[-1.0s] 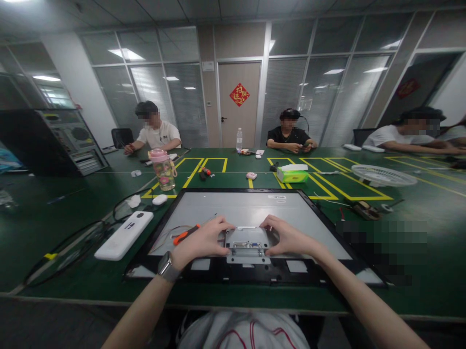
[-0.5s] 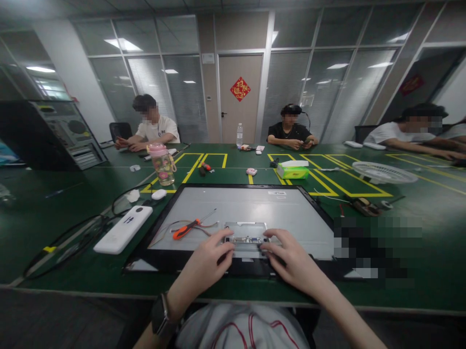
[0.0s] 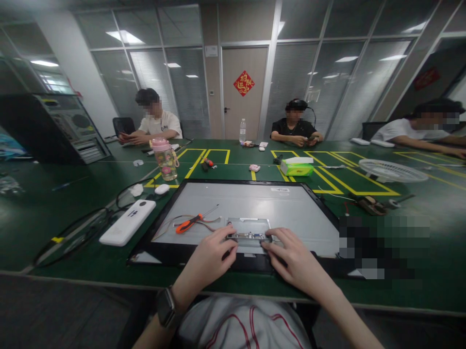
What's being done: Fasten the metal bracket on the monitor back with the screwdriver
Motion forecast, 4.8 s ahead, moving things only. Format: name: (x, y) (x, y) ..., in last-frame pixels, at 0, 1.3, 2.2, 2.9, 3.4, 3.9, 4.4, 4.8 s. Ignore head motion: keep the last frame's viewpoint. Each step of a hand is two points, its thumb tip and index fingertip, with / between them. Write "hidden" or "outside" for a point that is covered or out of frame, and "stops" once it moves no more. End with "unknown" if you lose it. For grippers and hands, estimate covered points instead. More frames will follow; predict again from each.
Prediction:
orange and black screwdriver: (194, 221) (194, 221) (260, 251) (279, 203) (278, 213) stops
left hand: (232, 247)/(238, 250) (220, 235)/(228, 231) (257, 260)/(260, 248) (217, 227)/(225, 222) (222, 230)/(229, 226) stops
right hand: (272, 251)/(261, 247) (273, 251)/(262, 245) (277, 263)/(265, 247) (283, 194)/(285, 181) (279, 202)/(281, 191) (278, 212)/(277, 196) (279, 207)/(276, 198) (284, 206)/(277, 196)

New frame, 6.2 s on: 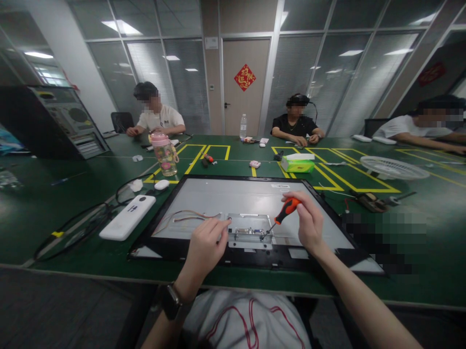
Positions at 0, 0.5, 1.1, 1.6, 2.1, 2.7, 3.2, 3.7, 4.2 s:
left hand: (224, 227)/(232, 225) (224, 227)/(231, 224) (224, 228)/(231, 225) (225, 229)/(232, 226) (226, 230)/(231, 229) (226, 229)/(225, 238) stops
right hand: (295, 204)/(284, 198) (293, 205)/(283, 194) (286, 204)/(282, 196) (292, 200)/(282, 192) (286, 200)/(281, 192) (290, 198)/(282, 191) (293, 199)/(282, 188) (287, 199)/(281, 192) (292, 196)/(285, 196)

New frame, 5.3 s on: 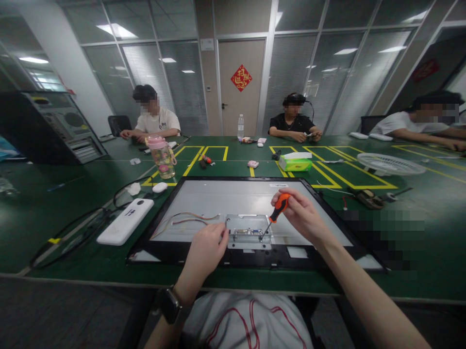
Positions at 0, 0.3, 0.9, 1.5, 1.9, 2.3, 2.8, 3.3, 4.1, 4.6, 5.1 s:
right hand: (289, 198)/(279, 192) (284, 200)/(279, 193) (285, 198)/(281, 195) (288, 196)/(281, 190) (288, 198)/(282, 197) (290, 199)/(283, 197) (290, 195)/(280, 192) (283, 201)/(282, 194) (290, 203)/(287, 201) (292, 198)/(287, 199) (290, 196)/(282, 193)

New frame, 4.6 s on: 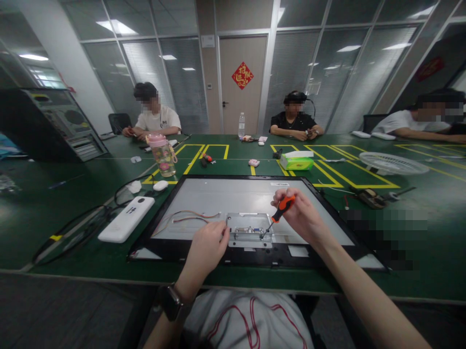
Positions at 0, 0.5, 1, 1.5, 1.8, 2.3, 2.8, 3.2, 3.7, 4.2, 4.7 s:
right hand: (294, 196)/(288, 197) (292, 195)/(284, 192) (294, 192)/(287, 194) (288, 196)/(281, 190) (291, 196)/(281, 189) (292, 200)/(287, 197) (292, 197)/(286, 193) (292, 200)/(287, 195) (293, 199)/(285, 194) (291, 196)/(282, 187) (293, 196)/(284, 189)

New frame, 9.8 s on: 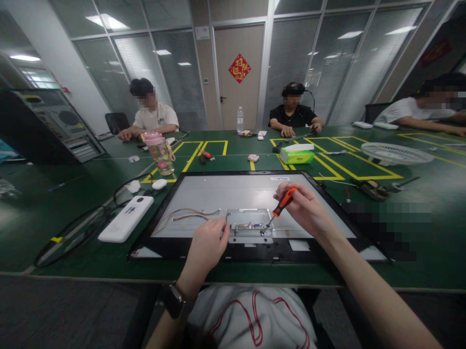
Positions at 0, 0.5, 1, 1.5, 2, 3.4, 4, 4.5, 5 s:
right hand: (293, 192)/(287, 189) (291, 194)/(287, 190) (294, 192)/(280, 181) (292, 194)/(281, 180) (287, 195)/(281, 180) (282, 197)/(279, 180) stops

